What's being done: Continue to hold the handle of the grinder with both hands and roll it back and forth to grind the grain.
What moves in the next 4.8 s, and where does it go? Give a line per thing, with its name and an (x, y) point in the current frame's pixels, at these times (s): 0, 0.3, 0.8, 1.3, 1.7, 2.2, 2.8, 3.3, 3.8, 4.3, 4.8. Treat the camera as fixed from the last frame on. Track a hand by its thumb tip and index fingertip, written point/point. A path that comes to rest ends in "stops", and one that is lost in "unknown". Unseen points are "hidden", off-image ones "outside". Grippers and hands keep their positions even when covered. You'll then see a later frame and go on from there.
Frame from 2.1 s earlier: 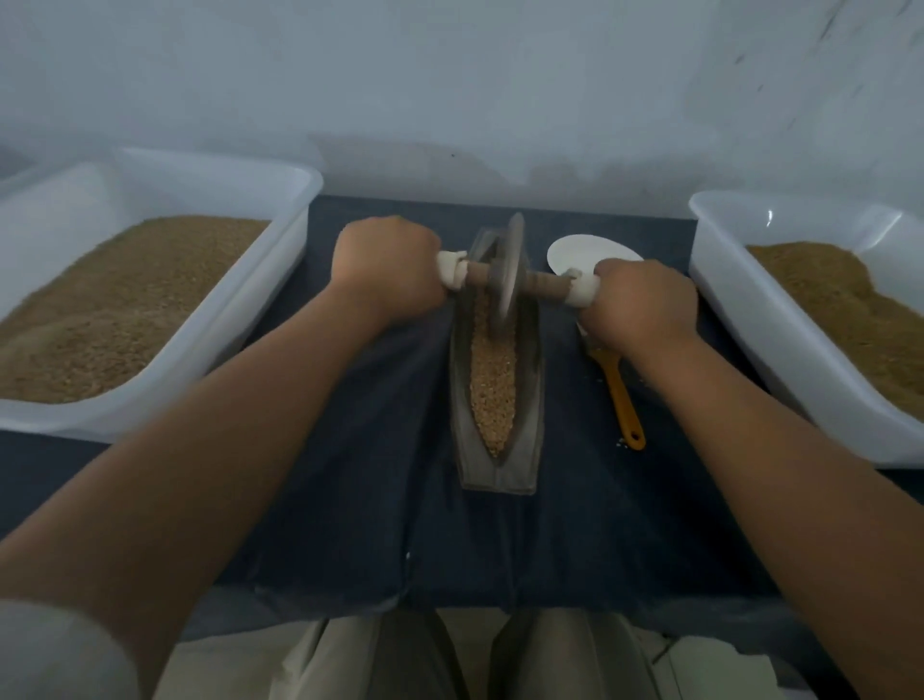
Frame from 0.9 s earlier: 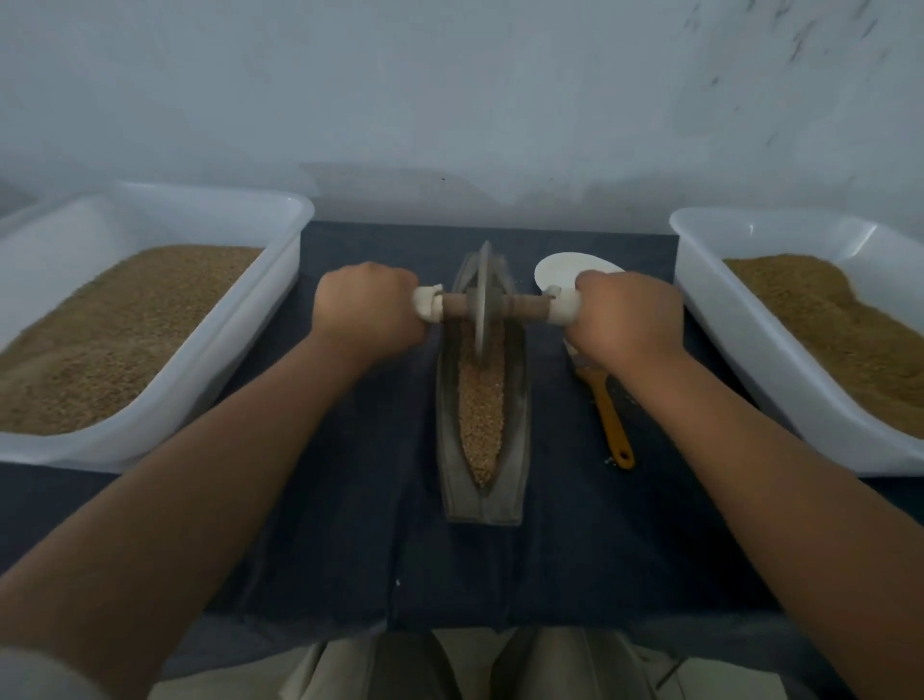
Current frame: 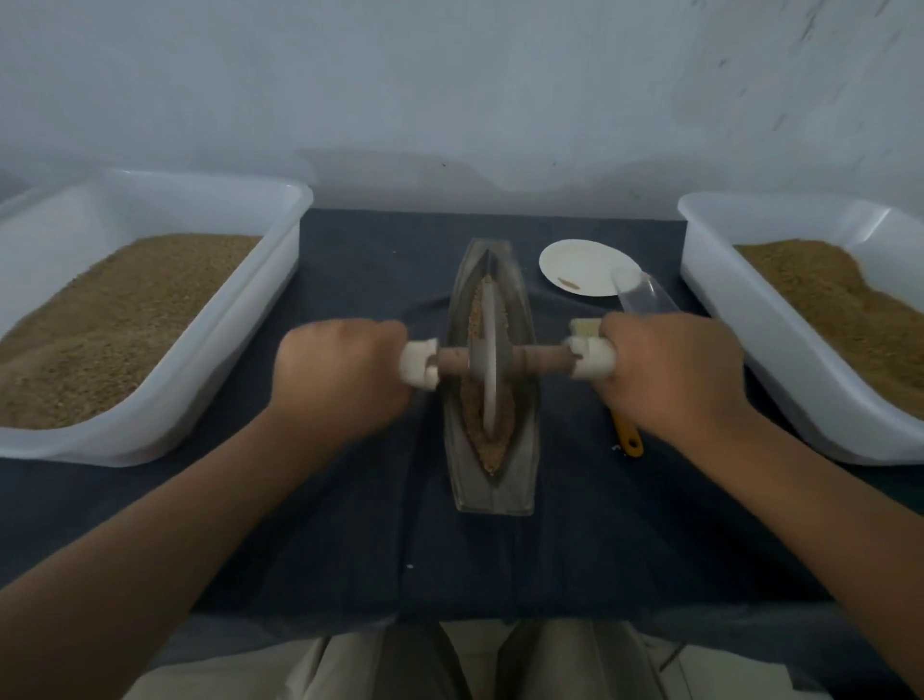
metal grinding wheel with wrapped wooden handles: (492, 361) (497, 306) (494, 353) (504, 365) (493, 299) (498, 294) (489, 285) (496, 335) (501, 378) (490, 322) (498, 284)
left hand: (396, 367)/(373, 373) (419, 308)/(395, 314) (403, 352)/(374, 363) (393, 370)/(371, 370) (432, 293)/(397, 311) (428, 291)/(401, 297) (439, 285)/(402, 295) (413, 330)/(387, 338) (393, 368)/(366, 383) (408, 330)/(388, 338) (445, 276)/(406, 286)
right hand: (590, 367)/(613, 363) (576, 322)/(598, 317) (578, 363)/(608, 357) (584, 383)/(612, 379) (580, 305)/(595, 309) (577, 312)/(594, 311) (577, 302)/(595, 296) (575, 354)/(601, 347) (605, 400)/(629, 392) (580, 330)/(605, 330) (578, 309)/(591, 303)

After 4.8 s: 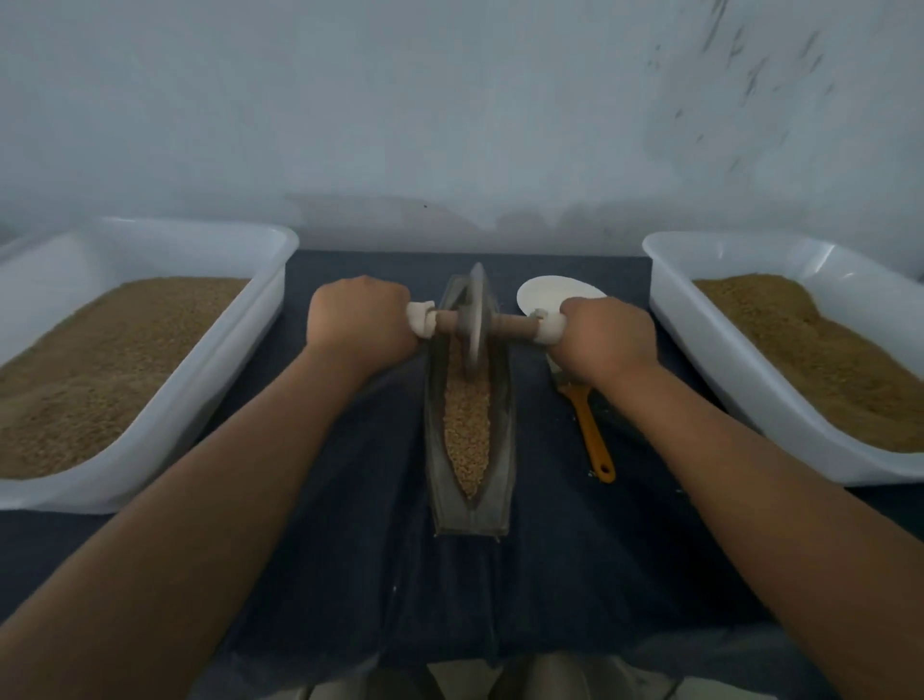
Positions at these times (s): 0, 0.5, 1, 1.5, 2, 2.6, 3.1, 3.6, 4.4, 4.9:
metal grinding wheel with wrapped wooden handles: (476, 322) (477, 338) (471, 383) (482, 397) (473, 360) (464, 344) (469, 326) (472, 344) (474, 335) (467, 314)
left hand: (425, 316)/(388, 326) (408, 342)/(380, 342) (388, 395)/(363, 395) (388, 405)/(368, 394) (403, 358)/(378, 365) (398, 351)/(372, 363) (409, 325)/(383, 338) (403, 347)/(376, 352) (409, 335)/(383, 343) (413, 315)/(383, 328)
right hand: (553, 344)/(565, 338) (550, 355)/(571, 355) (555, 398)/(577, 391) (557, 419)/(578, 420) (556, 374)/(573, 377) (568, 348)/(571, 353) (557, 334)/(568, 336) (547, 359)/(569, 357) (554, 351)/(573, 356) (552, 331)/(563, 322)

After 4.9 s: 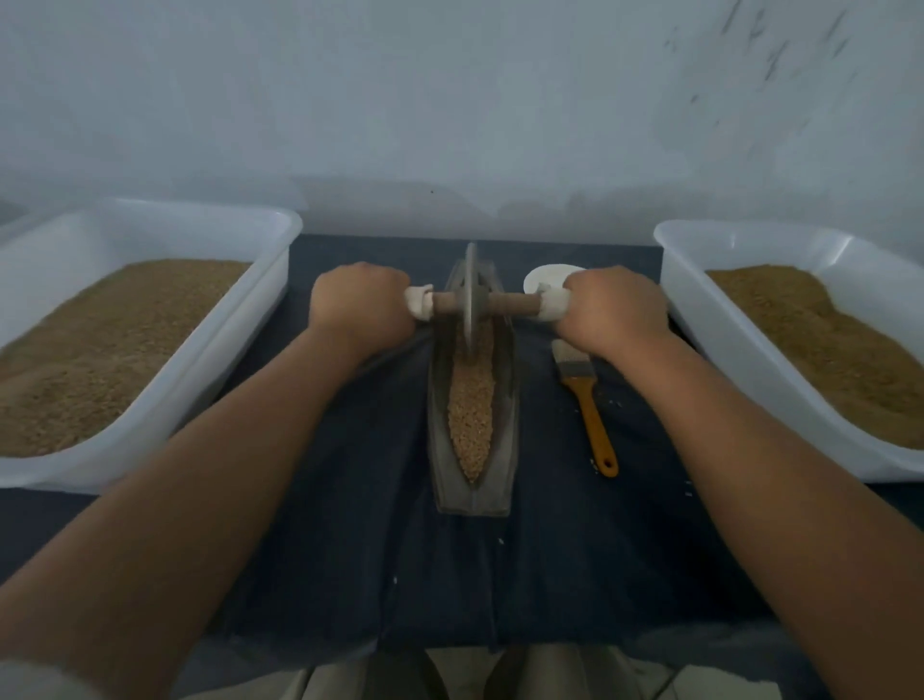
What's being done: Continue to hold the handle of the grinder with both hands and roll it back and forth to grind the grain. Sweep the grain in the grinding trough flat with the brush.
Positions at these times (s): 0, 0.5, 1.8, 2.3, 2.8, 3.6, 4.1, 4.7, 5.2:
metal grinding wheel with wrapped wooden handles: (472, 302) (463, 378) (453, 372) (447, 363) (429, 338) (415, 318) (412, 314) (418, 317) (420, 319)
brush with orange handle: (586, 404) (586, 404) (570, 271) (520, 286) (513, 302) (508, 360) (503, 352) (497, 368) (517, 352)
left hand: (417, 302)/(387, 314) (395, 388)/(368, 395) (400, 385)/(375, 406) (393, 382)/(372, 399) (385, 376)/(372, 389) (382, 369)/(374, 368) stops
right hand: (559, 320)/(570, 312) (560, 395)/(570, 359) (588, 302)/(584, 291) (526, 302)/(522, 313) (521, 293)/(532, 329) (522, 293)/(522, 351) (517, 288)/(519, 341) (499, 304)/(515, 362) (532, 284)/(528, 341)

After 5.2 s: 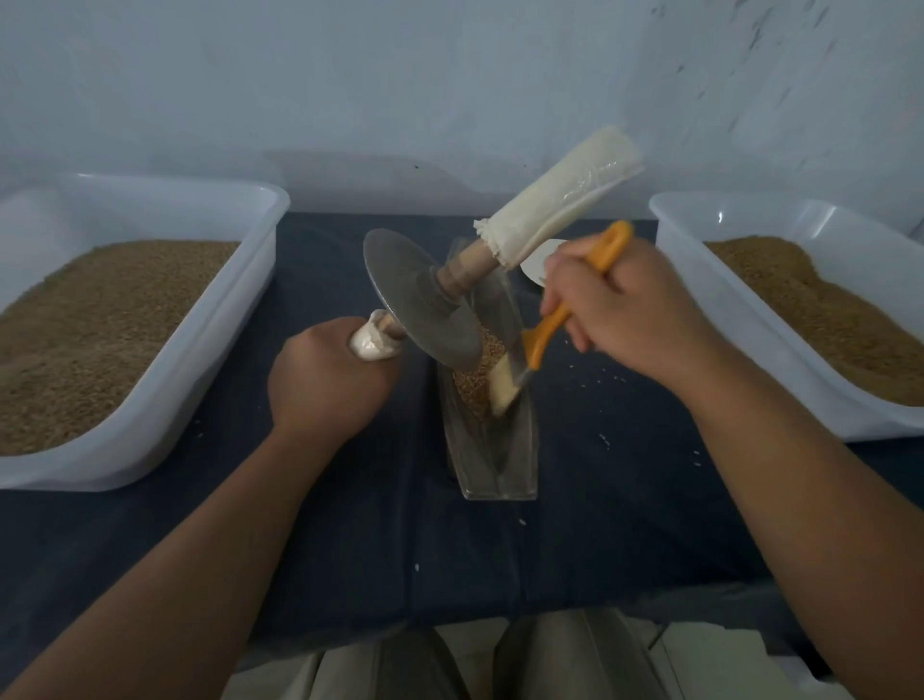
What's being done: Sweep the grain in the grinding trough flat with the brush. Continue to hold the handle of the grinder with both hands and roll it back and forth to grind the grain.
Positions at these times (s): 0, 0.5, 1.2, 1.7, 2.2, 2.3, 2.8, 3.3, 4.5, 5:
metal grinding wheel with wrapped wooden handles: (426, 296) (434, 302) (458, 332) (481, 340) (478, 356) (471, 353) (480, 362) (484, 330) (477, 312) (483, 290)
brush with orange handle: (552, 323) (642, 358) (705, 411) stops
left hand: (390, 345)/(379, 352) (394, 347)/(376, 371) (407, 350)/(380, 376) (406, 344)/(375, 352) (400, 375)/(369, 377) (396, 376)/(367, 382) (396, 380)/(366, 380) (406, 341)/(381, 344) (408, 322)/(384, 332) (416, 296)/(392, 299)
right hand: (552, 255)/(549, 314) (662, 326)/(631, 352) (658, 331)/(645, 266) (551, 350)/(586, 352) (561, 359)/(592, 358) (558, 352)/(586, 349) (561, 364)/(594, 368) (556, 336)/(584, 341) (552, 307)/(582, 316) (543, 294)/(567, 306)

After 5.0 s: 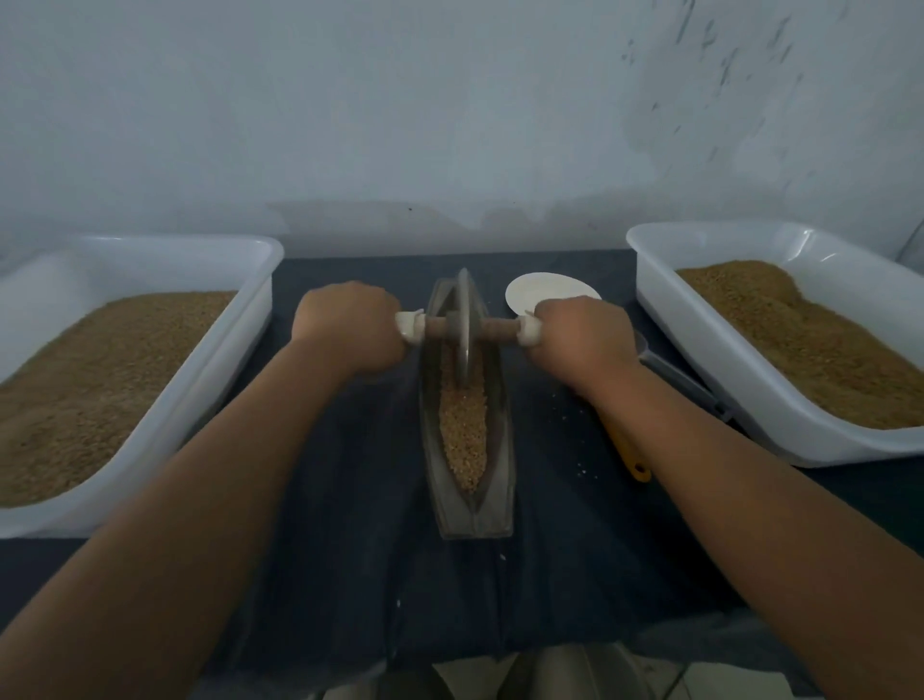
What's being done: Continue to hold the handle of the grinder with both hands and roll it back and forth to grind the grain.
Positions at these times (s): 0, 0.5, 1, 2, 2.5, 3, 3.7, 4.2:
metal grinding wheel with wrapped wooden handles: (465, 328) (465, 346) (468, 386) (456, 363) (468, 329) (462, 361) (458, 331) (461, 352)
left hand: (400, 337)/(377, 341) (394, 362)/(371, 362) (389, 394)/(359, 397) (385, 375)/(362, 382) (405, 334)/(377, 337) (396, 367)/(368, 373) (398, 337)/(373, 352) (389, 366)/(367, 372)
right hand: (523, 329)/(547, 340) (527, 344)/(555, 354) (541, 395)/(572, 400) (534, 359)/(564, 370) (527, 334)/(551, 348) (531, 356)/(560, 367) (521, 316)/(551, 331) (529, 345)/(559, 354)

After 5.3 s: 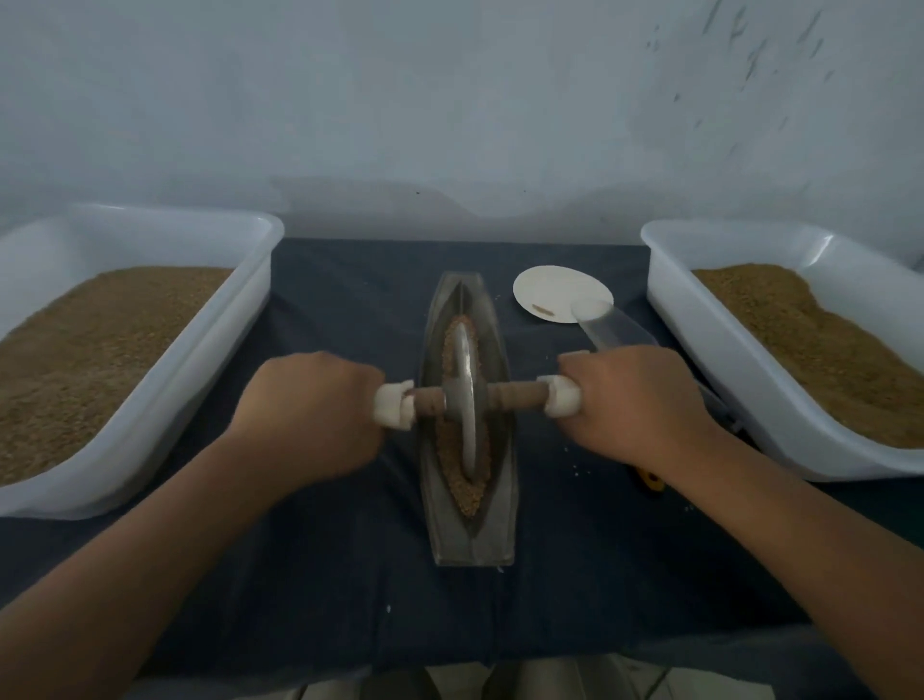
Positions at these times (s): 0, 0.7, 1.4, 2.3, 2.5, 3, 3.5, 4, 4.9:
metal grinding wheel with wrapped wooden handles: (466, 398) (472, 365) (470, 366) (464, 362) (478, 392) (475, 395) (458, 358) (474, 340) (463, 400)
left hand: (367, 421)/(344, 416) (394, 370)/(366, 371) (388, 376)/(363, 379) (388, 371)/(360, 376) (377, 402)/(354, 395) (376, 412)/(358, 401) (388, 367)/(359, 376) (403, 342)/(374, 342) (388, 406)/(350, 415)
right hand: (553, 397)/(585, 406) (541, 364)/(577, 379) (540, 361)/(573, 374) (543, 358)/(579, 373) (551, 398)/(585, 413) (552, 392)/(584, 405) (544, 353)/(574, 364) (533, 335)/(561, 354) (555, 399)/(588, 408)

